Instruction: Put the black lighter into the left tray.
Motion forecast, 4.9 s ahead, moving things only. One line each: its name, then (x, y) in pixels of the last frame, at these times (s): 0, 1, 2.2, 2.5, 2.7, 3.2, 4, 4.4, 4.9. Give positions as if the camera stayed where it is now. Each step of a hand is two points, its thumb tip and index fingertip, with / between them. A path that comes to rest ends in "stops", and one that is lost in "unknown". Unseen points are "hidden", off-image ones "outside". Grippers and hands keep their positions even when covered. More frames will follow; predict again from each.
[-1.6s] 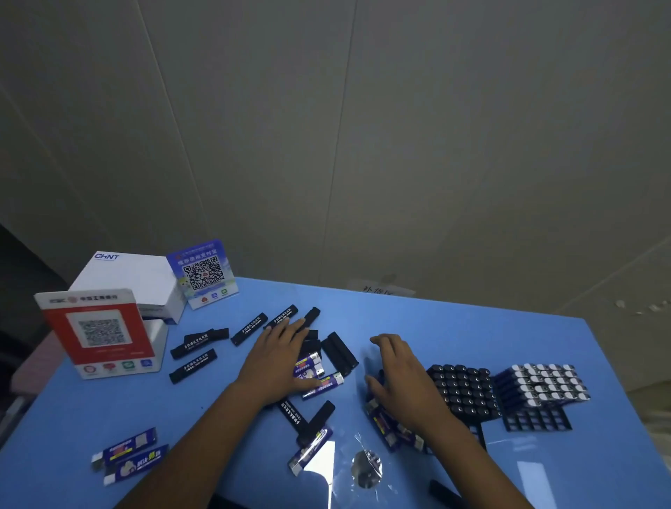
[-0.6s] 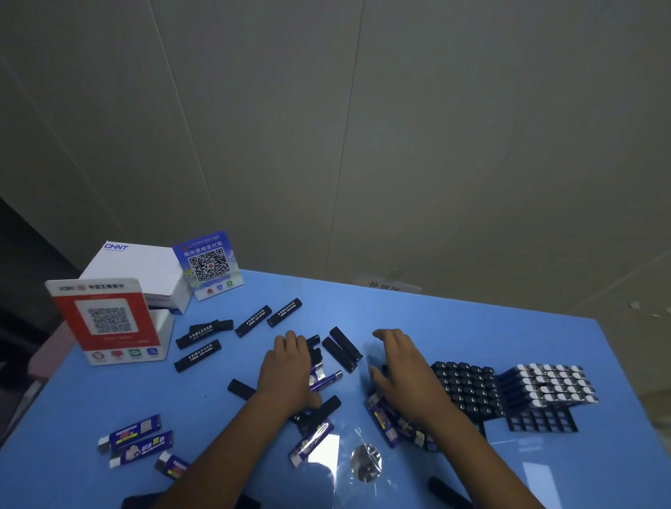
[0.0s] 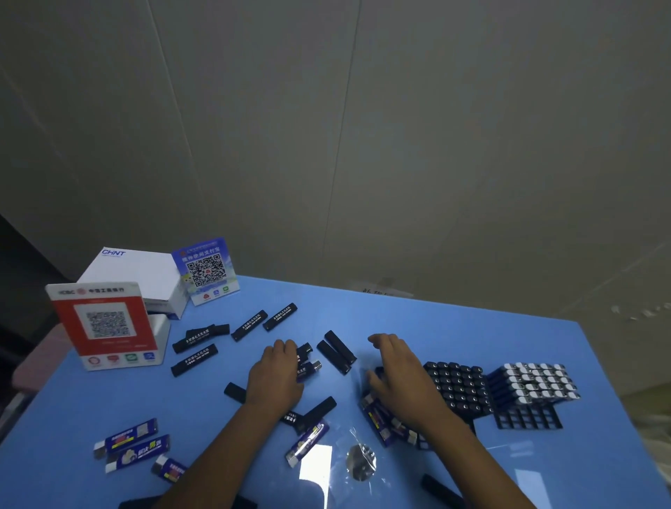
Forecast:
bunch of black and blue lighters: (305, 361) (407, 413) (536, 464) (560, 455) (560, 455) (559, 453) (528, 447) (552, 456) (571, 486)
white-headed blue lighter: hidden hidden (557, 481) (582, 466) (623, 429) (584, 417) (547, 411) (562, 418) hidden
left hand: (301, 377)/(293, 352) (418, 436)/(415, 403) (560, 484)/(548, 452) (580, 482)/(573, 443) (578, 475)/(570, 440) (574, 461)/(567, 439) (543, 452)/(536, 429) (569, 465)/(563, 441) (598, 498)/(584, 459)
right hand: (367, 366)/(369, 339) (466, 420)/(480, 363) (576, 470)/(577, 460) (608, 447)/(602, 438) (639, 413)/(639, 404) (584, 415)/(598, 411) (555, 416)/(558, 414) (566, 418)/(565, 414) (594, 479)/(586, 455)

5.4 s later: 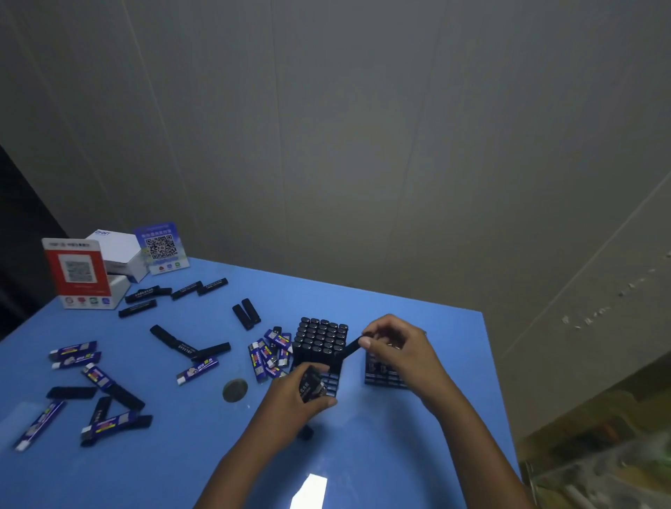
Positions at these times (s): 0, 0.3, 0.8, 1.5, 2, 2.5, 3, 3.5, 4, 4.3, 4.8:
bunch of black and blue lighters: (310, 384) (278, 372) (236, 357) (233, 348) (249, 346) (271, 360) (302, 394) (312, 405) (282, 373) (268, 364) (261, 363)
black lighter: (351, 348) (336, 348) (301, 353) (294, 353) (286, 344) hidden hidden hidden hidden hidden hidden
black lighter: hidden hidden hidden hidden hidden (274, 353) (302, 384) (320, 387) (322, 344) (308, 337) (304, 349)
left hand: (335, 402)/(329, 373) (301, 389)/(296, 361) (254, 374)/(254, 351) (252, 363)/(252, 340) (268, 368)/(269, 341) (288, 381)/(293, 360) (324, 416)/(320, 391) (334, 422)/(331, 399) (302, 389)/(301, 364) (288, 377)/(289, 357) (280, 378)/(280, 356)
right hand: (361, 341)/(366, 337) (340, 341)/(350, 334) (304, 355)/(304, 352) (297, 356)/(298, 356) (292, 347)/(290, 341) (268, 360)/(272, 346) (309, 380)/(315, 371) (337, 371)/(330, 365) (323, 358)/(328, 336) (311, 354)/(309, 310) (303, 346)/(306, 341)

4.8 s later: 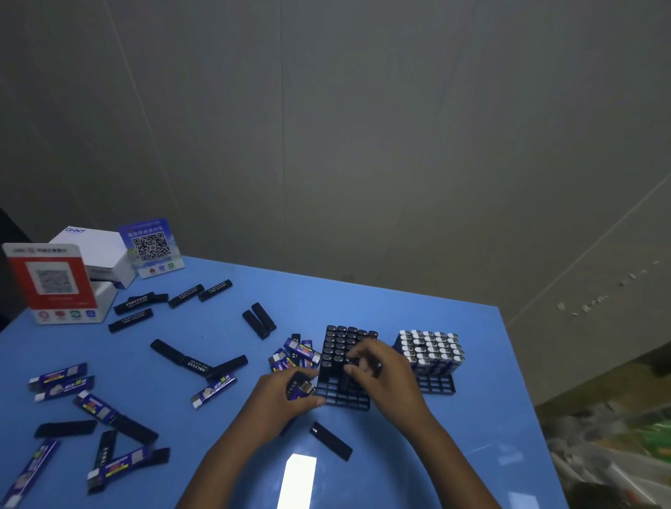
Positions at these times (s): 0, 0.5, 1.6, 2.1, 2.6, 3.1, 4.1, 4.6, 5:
bunch of black and blue lighters: (300, 387) (298, 386) (321, 386) (379, 402) (411, 420) (428, 413) (412, 398) (416, 405) (434, 425)
white-headed blue lighter: hidden hidden (326, 385) (383, 403) (441, 413) (463, 379) (432, 370) stops
white-headed blue lighter: hidden hidden hidden hidden hidden hidden (418, 399) (422, 406) (446, 426)
left hand: (325, 403)/(318, 376) (320, 400)/(314, 375) (342, 408)/(337, 373) (408, 433)/(399, 387) (440, 442)/(426, 406) (458, 433)/(443, 401) (445, 412)/(424, 385) (449, 421)/(430, 391) (471, 445)/(453, 413)
right hand: (346, 365)/(350, 361) (350, 370)/(346, 360) (342, 381)/(344, 380) (398, 410)/(397, 400) (468, 406)/(463, 392) (475, 383)/(473, 375) (445, 371)/(443, 368) (446, 375)/(440, 366) (454, 418)/(456, 412)

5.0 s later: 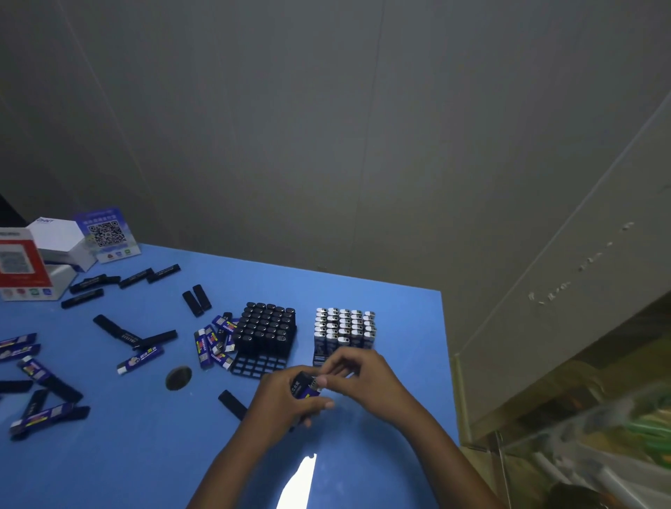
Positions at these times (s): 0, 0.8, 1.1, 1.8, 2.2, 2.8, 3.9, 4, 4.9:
bunch of black and blue lighters: (303, 386) (300, 390) (295, 388) (298, 358) (298, 362) (297, 364) (297, 375) (300, 379) hidden
white-headed blue lighter: (312, 387) (325, 387) (330, 393) (331, 356) (359, 347) (357, 342) hidden hidden hidden
left hand: (334, 406)/(326, 377) (331, 406)/(326, 384) (328, 402)/(321, 379) (327, 365)/(321, 351) (323, 366)/(320, 354) (321, 367)/(318, 356) (325, 381)/(319, 363) (330, 385)/(324, 370) (221, 380)/(219, 360)
right hand: (319, 380)/(325, 375) (338, 371)/(336, 369) (349, 356)/(351, 367) (349, 347)/(350, 353) (370, 342)/(364, 336) (362, 345)/(361, 339) (334, 355)/(335, 355) (323, 363)/(324, 363) (267, 336)/(253, 329)

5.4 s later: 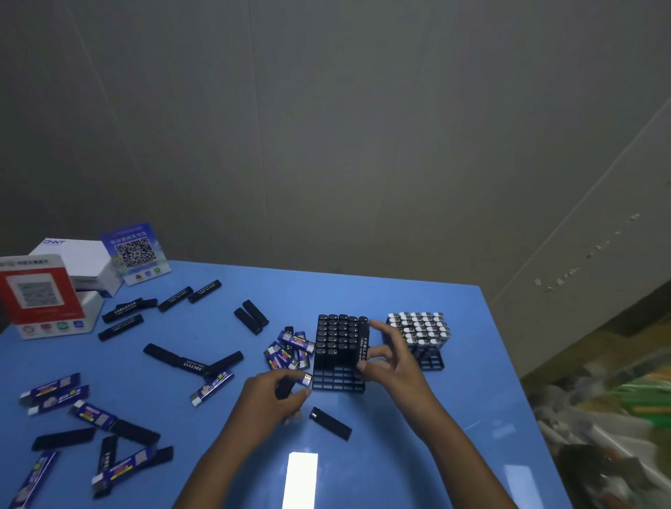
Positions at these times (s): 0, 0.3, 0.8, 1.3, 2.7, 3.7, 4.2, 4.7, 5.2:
black lighter: (363, 341) (357, 349) (356, 348) (349, 353) hidden hidden hidden hidden hidden
black lighter: (284, 388) (286, 380) (287, 367) (289, 364) (304, 377) (428, 399) (427, 379) (377, 370) (362, 357)
left hand: (306, 390)/(306, 380) (308, 382)/(308, 370) (306, 367)/(308, 359) (305, 366)/(309, 358) (328, 385)/(324, 359) (372, 416)/(341, 365) (335, 387)/(305, 335) (311, 376)/(289, 326) (306, 380)/(284, 332)
right hand: (359, 363)/(367, 324) (356, 359)/(359, 329) (354, 352)/(357, 341) (344, 354)/(348, 350) (343, 358)/(344, 355) (450, 416)/(462, 413) (423, 400)/(421, 353) (376, 369)/(371, 359) (361, 363)/(363, 355)

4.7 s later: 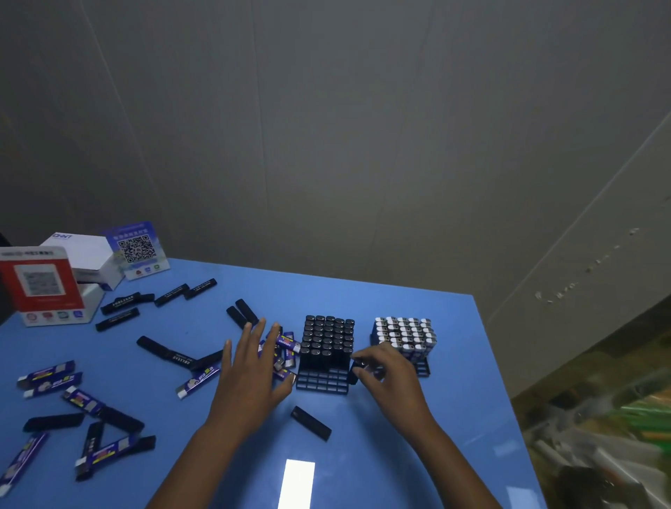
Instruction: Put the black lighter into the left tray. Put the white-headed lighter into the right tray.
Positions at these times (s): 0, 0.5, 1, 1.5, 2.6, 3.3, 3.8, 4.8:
black lighter: (355, 370) (344, 358) (339, 358) hidden hidden hidden hidden hidden
bunch of mostly blue lighters: (55, 400) (55, 400) (55, 400) (55, 400) (55, 400) (66, 403) (80, 393) (104, 369)
left hand: (291, 373)/(273, 323) (287, 377)/(269, 329) (272, 385)/(255, 338) (247, 423)/(222, 367) (5, 487)/outside (21, 466)/(37, 409) (69, 424)/(58, 355) (67, 393)/(78, 365)
right hand: (355, 370)/(350, 359) (343, 364)/(344, 356) (340, 365)/(338, 362) (307, 386)/(317, 339) (92, 427)/(118, 364) (99, 387)/(121, 342) (115, 367)/(127, 328) (132, 358)/(150, 320)

